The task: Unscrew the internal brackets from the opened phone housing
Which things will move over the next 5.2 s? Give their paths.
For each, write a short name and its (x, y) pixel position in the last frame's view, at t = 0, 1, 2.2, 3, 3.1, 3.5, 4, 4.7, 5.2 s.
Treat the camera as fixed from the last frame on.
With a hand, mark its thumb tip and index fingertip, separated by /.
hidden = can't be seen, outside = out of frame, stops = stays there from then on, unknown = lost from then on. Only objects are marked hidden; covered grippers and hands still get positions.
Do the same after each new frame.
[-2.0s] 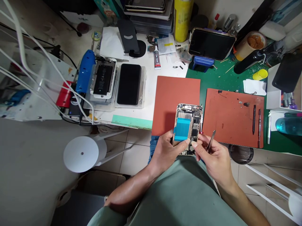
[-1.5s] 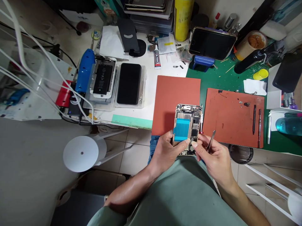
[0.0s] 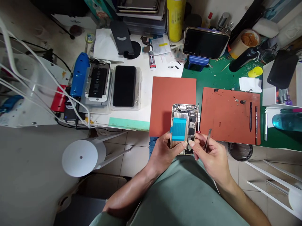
opened phone housing with blue adhesive: (183, 128) (171, 110) stops
metal tweezers: (208, 141) (188, 111) (203, 109) (188, 90) stops
silver screwdriver with red cap: (199, 119) (199, 119) (199, 119) (204, 99) (204, 111) (205, 117) (276, 132) (272, 126) (232, 127)
left hand: (189, 142)/(187, 141) (169, 130)/(174, 124) (173, 128)/(178, 121) (171, 126)/(183, 120) (171, 126)/(183, 120) (171, 127)/(180, 122) (171, 126)/(181, 121) (171, 125)/(181, 122) (173, 128)/(179, 122)
right hand: (192, 141)/(191, 138) (179, 116)/(182, 121) (201, 113)/(200, 112) (198, 104)/(196, 109) (200, 117)/(201, 121) (201, 124)/(198, 128) (267, 132)/(265, 134) (258, 123)/(283, 123) (226, 125)/(242, 121)

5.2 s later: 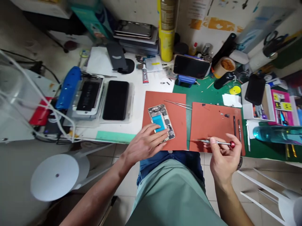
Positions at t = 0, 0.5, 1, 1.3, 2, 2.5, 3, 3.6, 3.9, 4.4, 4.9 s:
silver screwdriver with red cap: (216, 143) (183, 143) (181, 142) (181, 143) (181, 143) (181, 143) (181, 142) (187, 136) (182, 134) (180, 134) (175, 134)
right hand: (212, 140)/(226, 135) (180, 145)/(190, 136) (178, 145)/(188, 137) (176, 145)/(188, 137) (177, 145)/(187, 138) (176, 144)/(187, 136) (176, 145)/(186, 136) (181, 140)/(192, 129) (178, 138)/(182, 127) (177, 137)/(179, 126) (172, 136)/(171, 131)

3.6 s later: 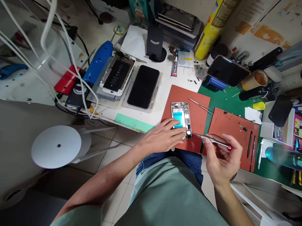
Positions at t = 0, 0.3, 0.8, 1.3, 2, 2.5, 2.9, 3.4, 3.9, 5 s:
silver screwdriver with red cap: (213, 141) (208, 137) (205, 137) (201, 136) (198, 134) (198, 133) (199, 132) (247, 153) (264, 161) (204, 142)
left hand: (182, 142)/(186, 134) (182, 142)/(185, 135) (183, 142)/(184, 134) (181, 142)/(183, 136) (182, 142)/(187, 134) (182, 142)/(187, 134) (182, 142)/(186, 135) (181, 141)/(185, 134) (178, 135)/(191, 132) (182, 143)/(185, 136)
right hand: (204, 143)/(222, 135) (199, 139)/(211, 130) (198, 138)/(208, 129) (195, 136)/(196, 131) (193, 133)/(193, 130) (193, 131)/(195, 130) (192, 131)/(195, 128) (238, 151)/(262, 150) (266, 160)/(276, 164) (203, 140)/(210, 138)

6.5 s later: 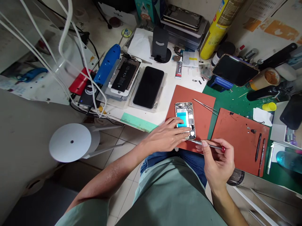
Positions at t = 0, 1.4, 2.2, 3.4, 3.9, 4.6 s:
silver screwdriver with red cap: (208, 145) (212, 131) (206, 126) stops
left hand: (183, 140)/(190, 136) (185, 140)/(192, 132) (185, 142)/(187, 135) (186, 143)/(182, 138) (186, 143)/(183, 137) (186, 144)/(184, 136)
right hand: (204, 144)/(213, 141) (206, 132)/(216, 124) (200, 127)/(204, 120) (201, 126)/(202, 123) (202, 124)/(204, 123) (202, 123)/(205, 123)

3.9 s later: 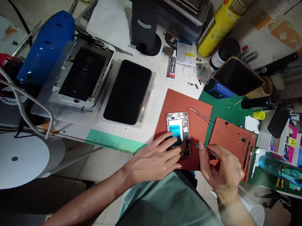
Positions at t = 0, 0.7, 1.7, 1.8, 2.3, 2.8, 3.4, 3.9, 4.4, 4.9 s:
silver screwdriver with red cap: (208, 151) (209, 151) (212, 162) (211, 161) (208, 161) (205, 161) (205, 161) (215, 169) (207, 167) (202, 167)
left hand: (182, 166)/(177, 156) (181, 166)/(179, 155) (181, 165)/(182, 152) (181, 165)/(182, 152) (181, 165)/(180, 153) (180, 165)/(178, 155) (180, 165)/(179, 154) (181, 167)/(181, 153) (179, 164)/(182, 153) (178, 162)/(179, 155)
right hand: (202, 146)/(206, 148) (202, 144)/(207, 147) (202, 155)/(212, 159) (202, 154)/(212, 158) (201, 154)/(207, 159) (196, 156)/(201, 157) (199, 152)/(203, 160) (208, 158)/(217, 167) (201, 161)/(210, 168) (197, 167)/(199, 165)

